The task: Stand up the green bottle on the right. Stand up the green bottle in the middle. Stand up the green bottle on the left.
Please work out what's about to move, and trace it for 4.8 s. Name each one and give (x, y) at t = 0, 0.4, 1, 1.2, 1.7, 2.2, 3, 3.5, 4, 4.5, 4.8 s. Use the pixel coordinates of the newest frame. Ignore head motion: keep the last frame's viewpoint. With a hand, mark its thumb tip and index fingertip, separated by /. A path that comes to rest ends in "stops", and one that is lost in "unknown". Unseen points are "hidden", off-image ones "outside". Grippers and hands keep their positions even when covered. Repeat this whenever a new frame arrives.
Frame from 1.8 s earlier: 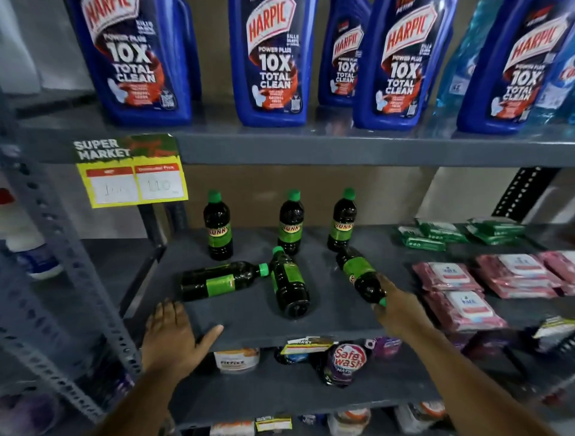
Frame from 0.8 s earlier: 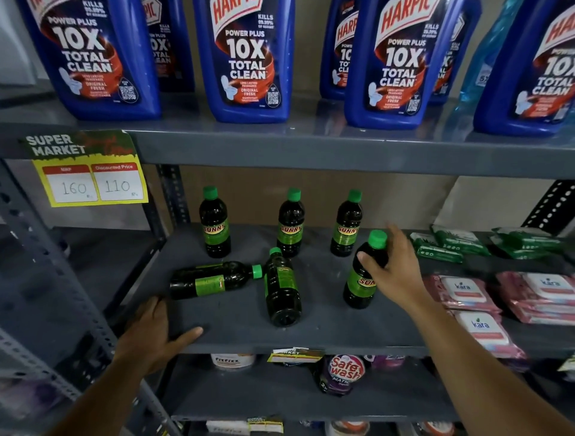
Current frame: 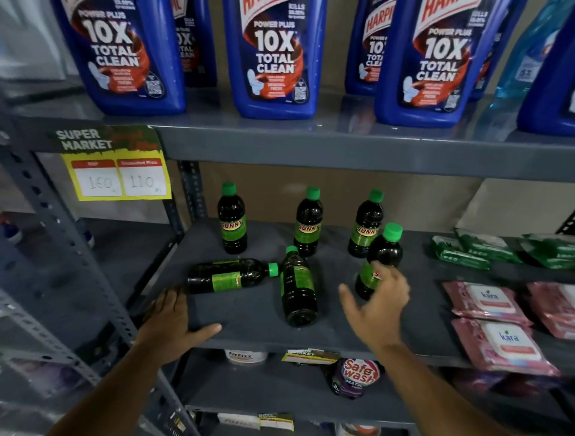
dark bottle with green cap and label: (297, 288) (295, 287) (313, 260) stops
dark bottle with green cap and label: (230, 276) (230, 276) (230, 276) (230, 276) (230, 276) (230, 276) (228, 279) (220, 260) stops
right hand: (342, 285)/(374, 262) (277, 286)/(301, 280) (291, 278)/(323, 255) (301, 291)/(320, 255) (295, 290)/(312, 257) (294, 290)/(337, 264) (274, 288)/(266, 263) (214, 237)/(218, 220) (202, 257)/(213, 234) (210, 281)/(226, 240) (248, 299)/(268, 270)

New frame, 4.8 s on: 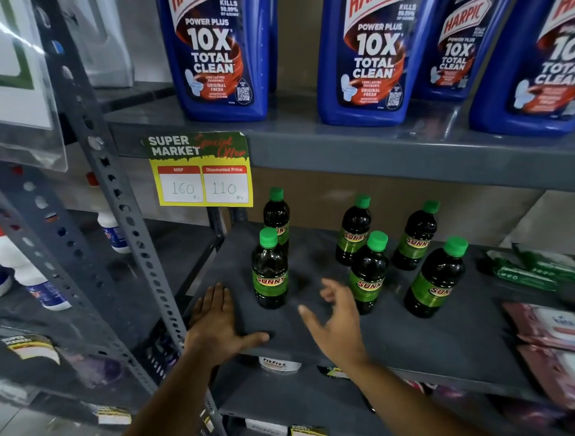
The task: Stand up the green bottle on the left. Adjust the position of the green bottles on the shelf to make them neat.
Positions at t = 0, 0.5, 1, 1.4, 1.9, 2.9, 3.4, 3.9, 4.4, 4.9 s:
dark bottle with green cap and label: (436, 279) (435, 277) (452, 315) stops
dark bottle with green cap and label: (367, 273) (367, 273) (367, 273) (367, 273) (369, 273) (367, 305) stops
left hand: (266, 333)/(223, 283) (264, 334)/(223, 287) (266, 333)/(224, 287) (266, 334)/(224, 288) (268, 334)/(226, 286) (268, 336)/(224, 290) (268, 335)/(223, 305) (267, 338)/(226, 291) (261, 358)/(225, 283) (259, 358)/(226, 283)
right hand: (300, 308)/(320, 280) (408, 299)/(441, 276) (415, 340)/(453, 316) (422, 354)/(477, 337) (355, 304)/(395, 271) (355, 353)/(385, 315) (434, 357)/(451, 322) (429, 360)/(466, 335) (283, 337)/(291, 293) (265, 303)/(275, 270)

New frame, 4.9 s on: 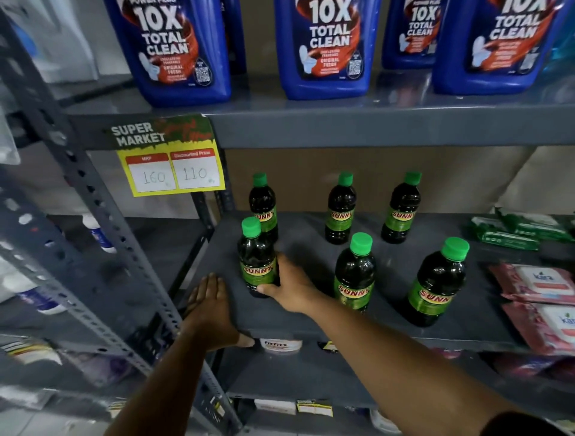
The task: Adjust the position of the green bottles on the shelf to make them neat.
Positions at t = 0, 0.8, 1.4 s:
dark bottle with green cap and label: (257, 259) (260, 277) (260, 278)
left hand: (256, 340)/(218, 272) (260, 320)/(218, 274) (263, 320)/(218, 274)
right hand: (257, 287)/(264, 255) (262, 305)/(268, 270) (262, 311)/(275, 272)

